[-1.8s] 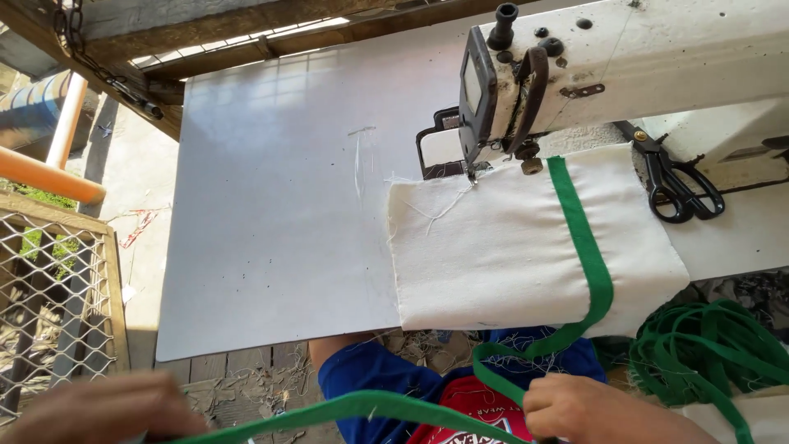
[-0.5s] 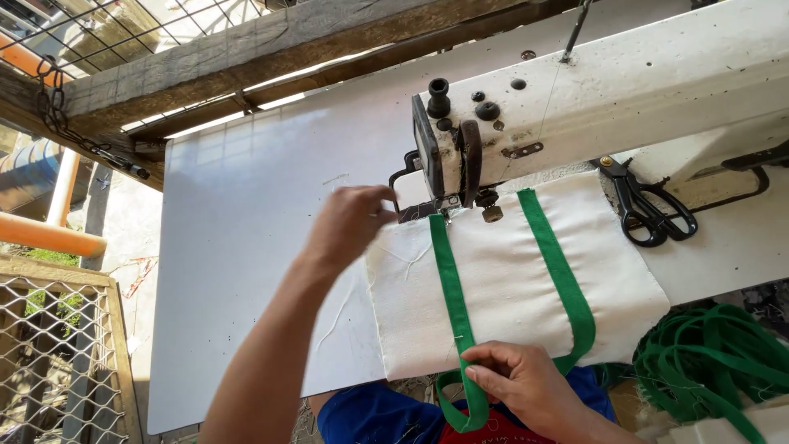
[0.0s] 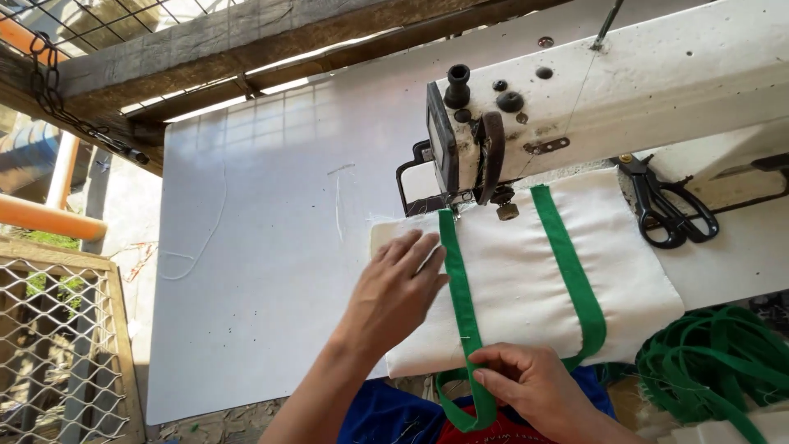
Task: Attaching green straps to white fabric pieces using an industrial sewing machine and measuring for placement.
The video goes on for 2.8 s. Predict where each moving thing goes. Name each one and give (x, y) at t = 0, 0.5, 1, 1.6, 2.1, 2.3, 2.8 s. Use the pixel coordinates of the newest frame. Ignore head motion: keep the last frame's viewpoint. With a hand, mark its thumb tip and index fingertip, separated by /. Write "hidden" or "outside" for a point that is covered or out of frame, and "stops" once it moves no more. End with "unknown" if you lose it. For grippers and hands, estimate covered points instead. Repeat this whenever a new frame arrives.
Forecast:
white fabric piece: (518, 274) (515, 274) (517, 272) (527, 257) (530, 252) stops
green strap: (467, 321) (468, 318) (469, 316) (480, 313) stops
left hand: (440, 274)/(438, 248) (457, 269)/(444, 236) (455, 264)/(445, 229) (470, 270)/(457, 231) (466, 263)/(455, 226) (469, 263)/(457, 225) (426, 295)/(393, 255)
right hand: (476, 373)/(465, 363) (479, 373)/(465, 361) (495, 345)/(488, 314) (502, 305)/(486, 265) (500, 300)/(485, 263) (503, 300)/(488, 264) (490, 321)/(471, 283)

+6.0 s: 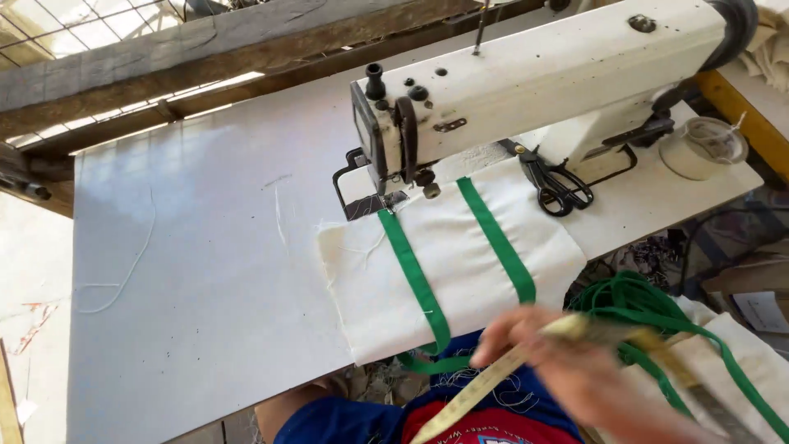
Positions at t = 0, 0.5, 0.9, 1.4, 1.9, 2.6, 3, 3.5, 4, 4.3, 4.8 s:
yellow measuring tape: (493, 376) (461, 342) (435, 275) (422, 215) (416, 216) (421, 211) (421, 211) (422, 210) (403, 218) (339, 256) (290, 280)
right hand: (525, 326)/(494, 346) (547, 261)/(536, 271) (528, 201)/(528, 210) (509, 179)/(525, 157) (481, 211)/(501, 181) (486, 206)/(509, 175) (488, 205)/(508, 175) (504, 202)/(505, 177) (486, 214)/(491, 188) (423, 266)/(431, 221) (377, 294)/(384, 242)

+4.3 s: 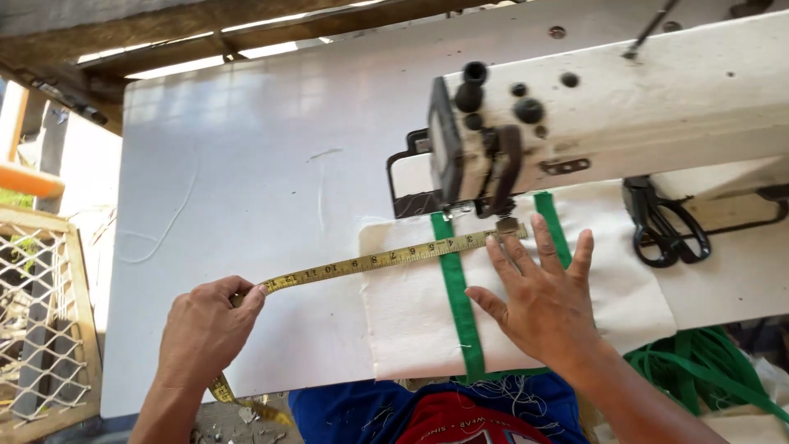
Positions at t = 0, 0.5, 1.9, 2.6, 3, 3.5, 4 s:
yellow measuring tape: (376, 261) (319, 277) (288, 277) (289, 276) (292, 273) (332, 271) (333, 271)
left hand: (263, 287)/(260, 304) (200, 301)/(201, 320) (163, 298)/(163, 319) (165, 300)/(166, 318) (170, 296)/(156, 287) (391, 294)/(392, 275) (392, 298)/(391, 272)
right hand: (469, 294)/(489, 240) (410, 315)/(429, 255) (385, 320)/(409, 255) (387, 319)/(410, 255) (389, 320)/(411, 254) (415, 304)/(413, 255) (448, 286)/(441, 247)

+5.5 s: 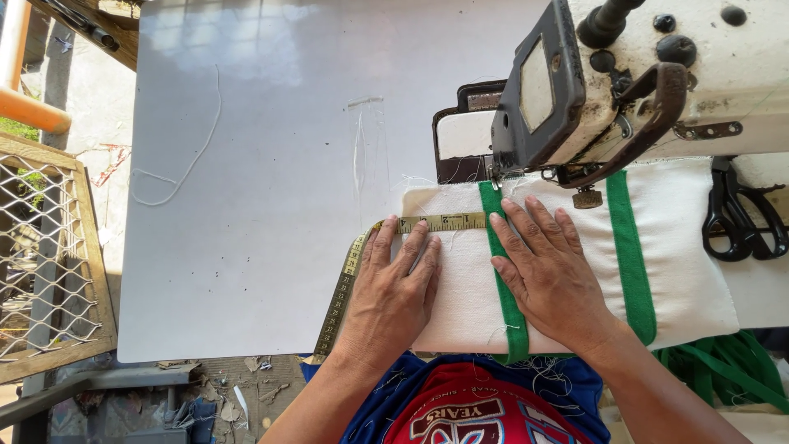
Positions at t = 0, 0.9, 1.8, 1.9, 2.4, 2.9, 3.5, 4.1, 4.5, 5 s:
white fabric piece: (586, 247) (588, 243) (588, 240) (591, 239) (598, 235) (599, 238) (604, 238) (607, 240) (602, 242) (575, 257)
yellow measuring tape: (372, 231) (373, 228) (369, 220) (370, 218) (375, 214) (374, 216) (375, 215) (375, 215) (370, 217) (329, 285)
left hand: (432, 267)/(435, 241) (434, 266)/(436, 238) (438, 267)/(435, 232) (439, 266)/(434, 233) (442, 264)/(436, 229) (442, 264)/(438, 230) (444, 264)/(438, 230) (444, 264)/(439, 229) (442, 264)/(438, 229) (289, 286)/(298, 267)
right hand: (492, 261)/(489, 218) (494, 262)/(490, 219) (497, 258)/(494, 226) (495, 257)/(494, 225) (500, 259)/(494, 222) (496, 261)/(492, 224) (487, 266)/(493, 223) (473, 284)/(492, 218) (472, 287)/(491, 219) (482, 280)/(490, 223)

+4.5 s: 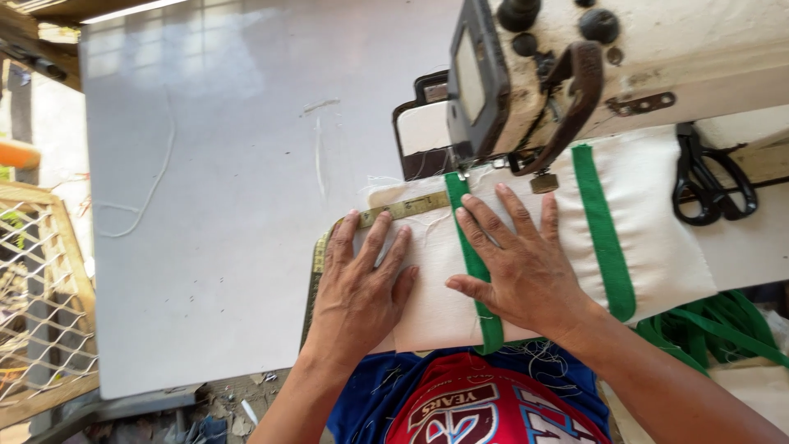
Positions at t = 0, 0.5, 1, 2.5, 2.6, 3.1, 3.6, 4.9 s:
white fabric piece: (562, 228) (544, 240) (545, 246) (541, 281) (541, 281) (546, 273) (554, 265) (539, 253)
yellow measuring tape: (333, 227) (309, 292) (462, 438) (423, 425) (420, 432) (503, 376) (509, 388) (422, 332)
left hand: (412, 266)/(404, 231) (262, 305)/(268, 284) (445, 434)/(455, 432) (537, 431)/(540, 423) outside/(538, 422) (449, 366)/(444, 347) (478, 360)/(474, 344) (368, 360)/(363, 365)
right hand: (447, 284)/(458, 213) (456, 276)/(458, 217) (457, 270)/(456, 217) (542, 430)/(503, 389) (570, 419)/(534, 386) (631, 365)/(617, 331) (650, 394)/(641, 408) (471, 335)/(480, 331)

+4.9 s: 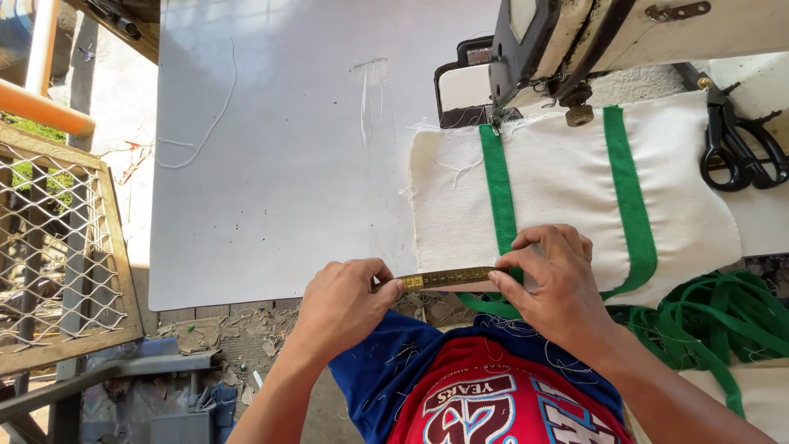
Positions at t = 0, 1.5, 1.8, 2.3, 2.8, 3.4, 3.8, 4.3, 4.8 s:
white fabric piece: (567, 197) (570, 197) (569, 196) (567, 192) (568, 190) (569, 188) (567, 188) (554, 167) (539, 196)
green strap: (505, 232) (508, 234) (506, 233) (506, 232) (508, 229) (506, 228) (505, 221) (493, 177) (490, 207)
yellow measuring tape: (446, 277) (488, 339) stops
left hand: (398, 283)/(391, 292) (513, 249)/(507, 215) (516, 267)/(507, 228) (468, 208)/(428, 158) (518, 265)/(517, 240) (524, 269)/(513, 236) (516, 265)/(513, 231) (504, 201)/(498, 174) (489, 178)/(491, 144)
right hand: (495, 274)/(503, 272) (514, 260)/(509, 232) (521, 280)/(511, 257) (522, 284)/(514, 265) (523, 287)/(516, 267) (527, 296)/(521, 270) (529, 300)/(521, 270) (516, 230)/(510, 206) (513, 197)/(505, 171)

